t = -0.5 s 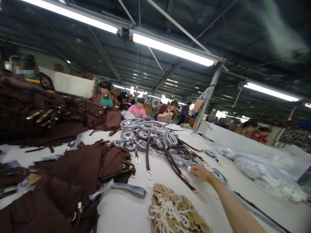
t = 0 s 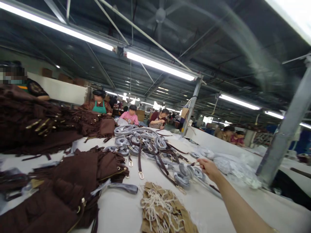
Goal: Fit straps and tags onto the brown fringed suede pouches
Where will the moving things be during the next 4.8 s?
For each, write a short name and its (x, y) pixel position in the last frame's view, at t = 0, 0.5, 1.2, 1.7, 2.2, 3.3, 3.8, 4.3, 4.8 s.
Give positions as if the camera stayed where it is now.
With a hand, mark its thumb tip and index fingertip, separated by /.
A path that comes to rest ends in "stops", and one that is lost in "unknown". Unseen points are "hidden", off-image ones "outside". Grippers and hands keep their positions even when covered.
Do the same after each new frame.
brown fringed suede pouch with gold zipper: (46, 210) (46, 210) (46, 210) (46, 210) (46, 210) outside outside outside outside
coiled plastic-wrapped strap with gold clasps: (196, 172) (126, 188) outside outside outside outside outside outside outside
right hand: (194, 157)/(194, 161) (152, 158)/(153, 165) outside (69, 232)/outside outside outside unknown

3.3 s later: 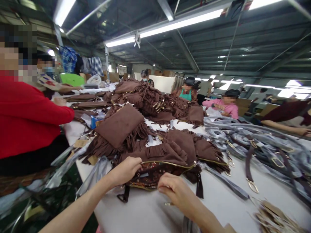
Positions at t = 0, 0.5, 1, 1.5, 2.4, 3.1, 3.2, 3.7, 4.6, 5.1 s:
brown fringed suede pouch with gold zipper: (155, 165) (151, 163) (149, 163) (150, 164) (152, 164) (161, 164) (161, 163) (159, 161) (156, 161) (156, 160)
coiled plastic-wrapped strap with gold clasps: (190, 225) (178, 214) (171, 212) (170, 215) (170, 213) (171, 210) (171, 209) (174, 210) (173, 203) (173, 204)
left hand: (140, 165)/(138, 172) (134, 166)/(144, 157) (132, 166)/(140, 166) (133, 178)/(141, 173) (135, 177)/(140, 178) (142, 171)/(148, 175) (144, 167)/(147, 170) (151, 179)/(156, 172) (156, 172)/(155, 182) (157, 170)/(157, 179)
right hand: (161, 188)/(159, 197) (145, 178)/(142, 185) (139, 177)/(140, 182) (140, 174)/(141, 178) (143, 178)/(140, 186) (151, 171)/(149, 175) (149, 175)/(146, 176) (154, 168)/(154, 175) (162, 159)/(161, 168) (157, 164)/(156, 171)

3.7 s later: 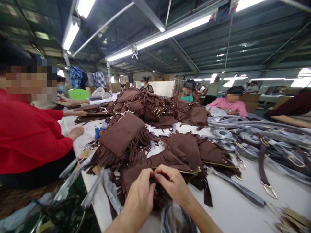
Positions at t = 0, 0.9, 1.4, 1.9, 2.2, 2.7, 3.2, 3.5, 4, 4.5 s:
brown fringed suede pouch with gold zipper: (159, 168) (157, 168) (157, 167) (157, 168) (157, 168) (157, 168) (157, 168) (157, 169) (155, 173) (156, 176)
coiled plastic-wrapped strap with gold clasps: (177, 220) (176, 213) (176, 214) (175, 212) (176, 213) (175, 214) (175, 215) (176, 217) (173, 217) hidden
left hand: (152, 187)/(157, 179) (157, 180)/(157, 190) (157, 178)/(159, 187) (155, 181)/(153, 188) (154, 184)/(155, 193) (154, 184)/(154, 193) (154, 186)/(153, 194) (153, 187)/(153, 195) (144, 199)/(148, 185) (145, 200)/(155, 194)
right hand: (155, 175)/(155, 182) (162, 166)/(163, 175) (158, 171)/(158, 178) (158, 175)/(159, 183) (157, 180)/(157, 187) (157, 182)/(157, 188) (157, 182)/(156, 189) (158, 185)/(159, 195) (181, 231)/(176, 223) (172, 189)/(164, 182)

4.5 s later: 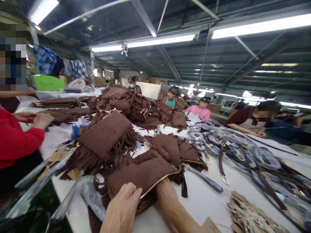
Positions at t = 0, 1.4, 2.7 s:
brown fringed suede pouch with gold zipper: (142, 176) (141, 172) (144, 185)
left hand: (132, 202)/(141, 194) (123, 198)/(140, 185) (187, 198)/(184, 191)
right hand: (156, 187)/(150, 181) (184, 182)/(185, 188) (190, 186)/(192, 195)

